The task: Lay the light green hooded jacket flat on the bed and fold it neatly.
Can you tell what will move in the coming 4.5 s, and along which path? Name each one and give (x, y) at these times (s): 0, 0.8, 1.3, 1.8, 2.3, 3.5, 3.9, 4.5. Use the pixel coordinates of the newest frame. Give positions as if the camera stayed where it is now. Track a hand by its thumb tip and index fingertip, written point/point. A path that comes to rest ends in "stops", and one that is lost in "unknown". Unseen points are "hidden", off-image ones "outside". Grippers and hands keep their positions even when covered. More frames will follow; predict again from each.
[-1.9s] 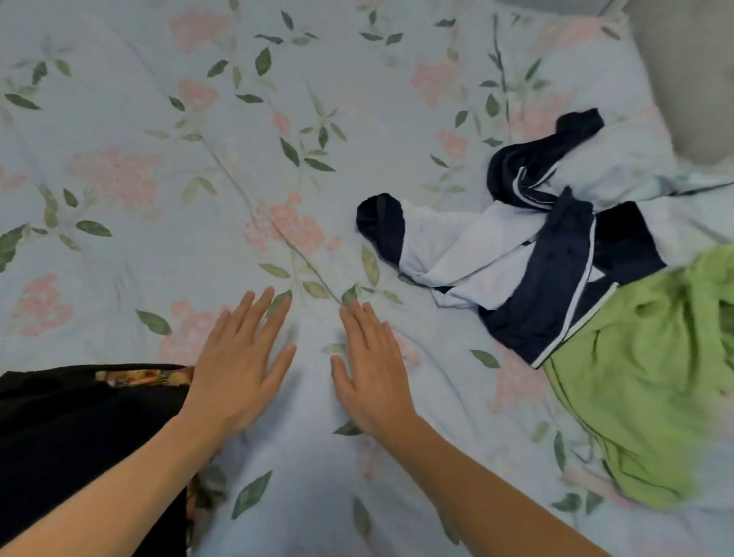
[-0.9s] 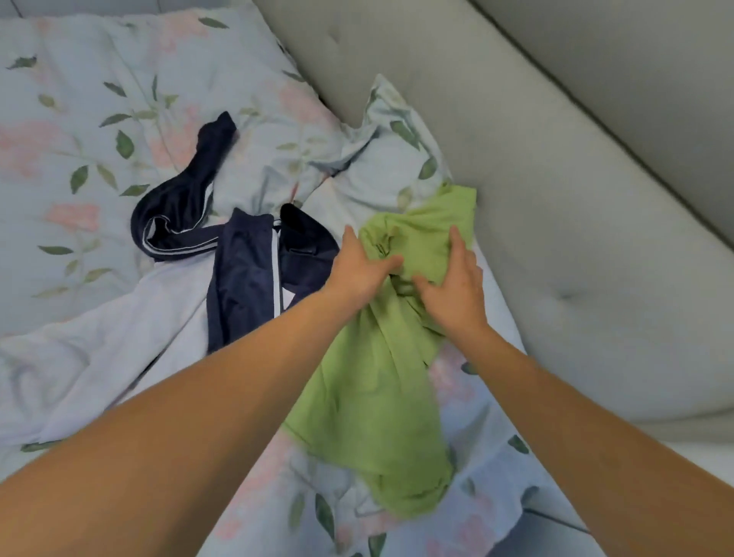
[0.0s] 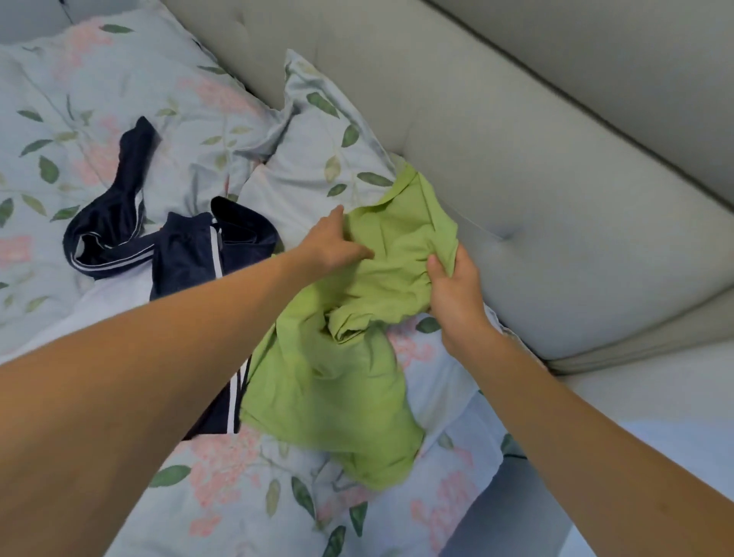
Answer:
light green hooded jacket: (350, 333) (213, 183) hidden hidden hidden outside outside outside
left hand: (376, 251)/(344, 212) outside unknown
right hand: (431, 260)/(433, 235) outside unknown

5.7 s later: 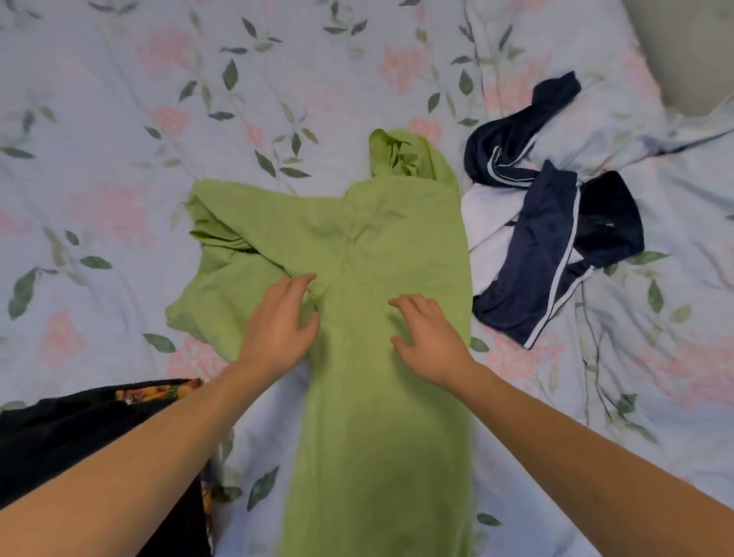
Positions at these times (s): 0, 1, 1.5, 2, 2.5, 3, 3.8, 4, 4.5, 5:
light green hooded jacket: (361, 322) (377, 314) (373, 323) (367, 352) (372, 339) (427, 294) (414, 327) (414, 327) (414, 327) (417, 316)
left hand: (316, 315)/(310, 277) (239, 289)/(209, 263) (307, 221)/(302, 214) (428, 304)/(446, 297) (447, 285)/(444, 238) (580, 312)/(583, 261) (575, 302)/(569, 259) (494, 274)/(486, 234) (390, 209)/(368, 189) (408, 194)/(402, 197)
right hand: (394, 336)/(392, 302) (251, 232)/(255, 216) (329, 239)/(339, 212) (413, 256)/(414, 252) (552, 255)/(544, 253) outside (667, 309)/(676, 277) (556, 284)/(564, 252) (468, 210)/(483, 187) (495, 200)/(488, 213)

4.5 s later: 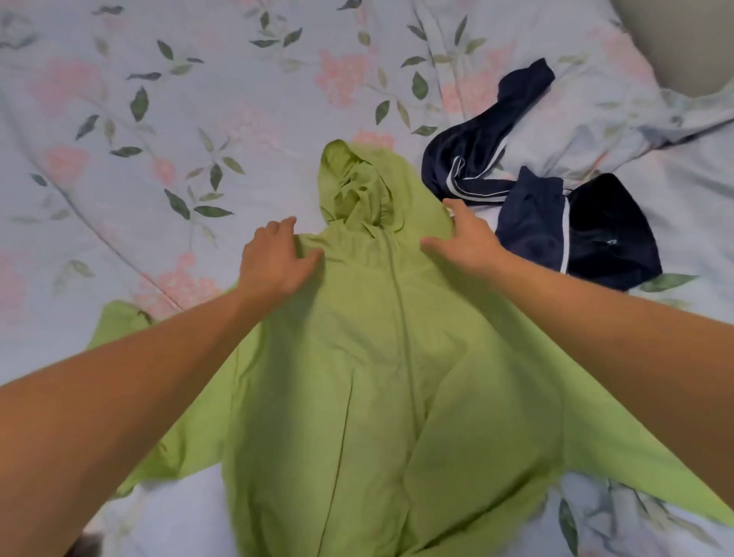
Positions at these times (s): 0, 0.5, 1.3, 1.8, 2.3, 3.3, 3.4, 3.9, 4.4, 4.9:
light green hooded jacket: (390, 368) (391, 362) (389, 365) (383, 412) (382, 406) (456, 329) (476, 332) (456, 338) (381, 431) (307, 411)
left hand: (321, 248)/(296, 225) (347, 226)/(339, 231) (356, 204)/(368, 199) (352, 272)/(357, 245) (394, 345)/(392, 278) outside outside outside (301, 321)/(307, 331) outside
right hand: (423, 240)/(443, 208) (459, 223)/(453, 239) (478, 220)/(453, 200) (455, 287)/(453, 271) (456, 335)/(457, 289) outside outside outside (478, 349)/(489, 356) (161, 313)/(181, 312)

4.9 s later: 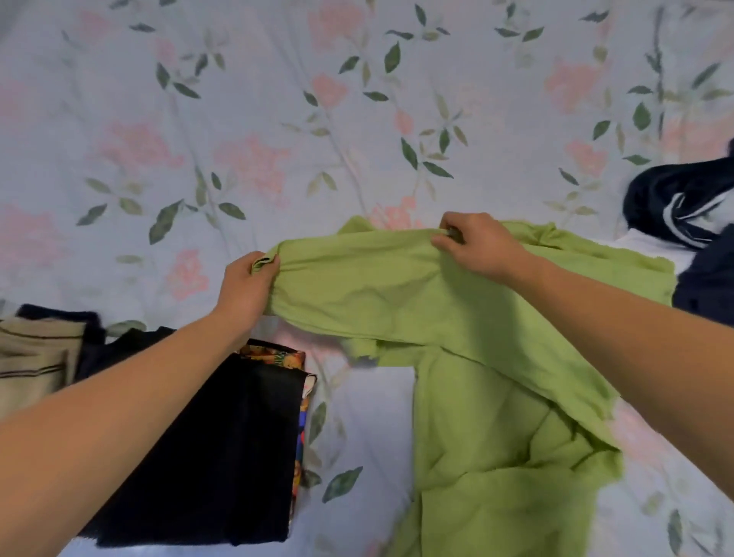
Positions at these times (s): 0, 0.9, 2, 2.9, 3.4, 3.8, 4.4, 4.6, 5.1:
light green hooded jacket: (499, 356) (483, 346) (454, 350) (440, 360) (472, 363) (491, 384) (491, 420) (480, 418) (486, 411)
left hand: (277, 259)/(279, 274) (353, 290)/(357, 258) (237, 265)/(236, 254) (141, 284)/(133, 272) (281, 322)/(285, 270) (460, 504)/(442, 478) outside outside outside
right hand: (434, 240)/(447, 245) (381, 283)/(390, 264) (381, 257)/(378, 245) (364, 256)/(361, 241) (406, 311)/(410, 275) (498, 483)/(493, 441) (476, 478)/(459, 435) (457, 503)/(437, 447) (456, 504)/(442, 444)

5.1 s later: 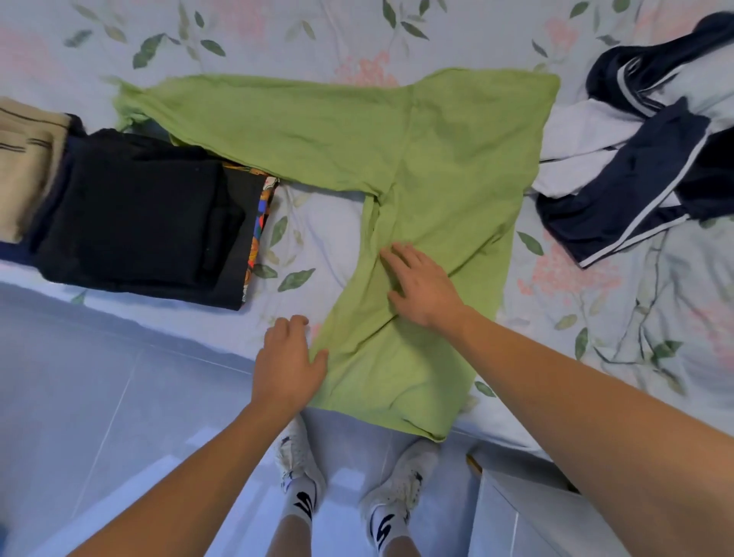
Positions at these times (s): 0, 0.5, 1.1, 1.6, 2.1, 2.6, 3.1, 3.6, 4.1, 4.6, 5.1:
light green hooded jacket: (424, 212) (408, 175) (366, 144) (413, 161) (421, 176) (430, 230) (429, 236) (427, 237) (425, 267) (427, 269) (441, 233)
left hand: (325, 349)/(307, 328) (192, 111)/(167, 85) (150, 104)/(146, 107) (235, 86)/(245, 95) (254, 113)/(252, 120) (420, 123)/(429, 108) (500, 198)/(514, 179) (378, 281)/(393, 258) (295, 360)/(349, 340) (306, 373)/(347, 368) (358, 308)/(335, 321)
right hand: (392, 293)/(385, 247) (287, 166)/(291, 132) (190, 108)/(221, 96) (281, 112)/(292, 110) (266, 106)/(295, 108) (430, 122)/(413, 136) (553, 181)/(574, 140) (476, 298)/(472, 265) (453, 430)/(422, 384) (434, 417)/(415, 385) (470, 359)/(480, 365)

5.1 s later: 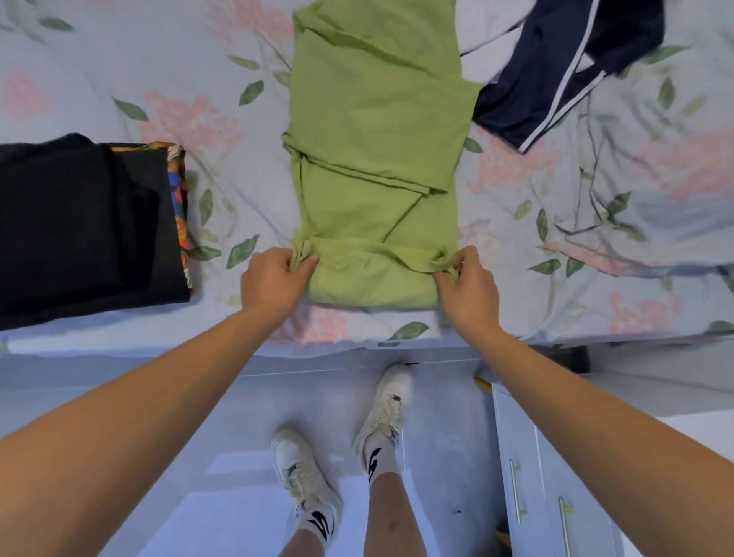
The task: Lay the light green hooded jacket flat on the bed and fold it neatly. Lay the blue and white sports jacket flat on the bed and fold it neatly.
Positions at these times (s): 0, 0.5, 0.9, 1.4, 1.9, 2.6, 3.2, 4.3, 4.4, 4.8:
light green hooded jacket: (376, 155) (378, 148) (379, 116) (380, 65) (381, 72) (368, 112) (84, 133) (37, 216) (37, 216) hidden
left hand: (314, 256)/(295, 276) (323, 310)/(350, 262) (314, 242)/(335, 225) outside (359, 44)/(319, 3) (329, 99)/(301, 64) outside (128, 95)/(117, 45) (209, 61)/(198, 14) outside
right hand: (442, 270)/(453, 271) (436, 312)/(419, 267) (465, 246)/(442, 232) (451, 1)/(454, 4) (406, 46)/(428, 4) (398, 104)/(419, 59) (106, 93)/outside (178, 108)/(188, 53) (250, 73)/(263, 23) (530, 16)/outside

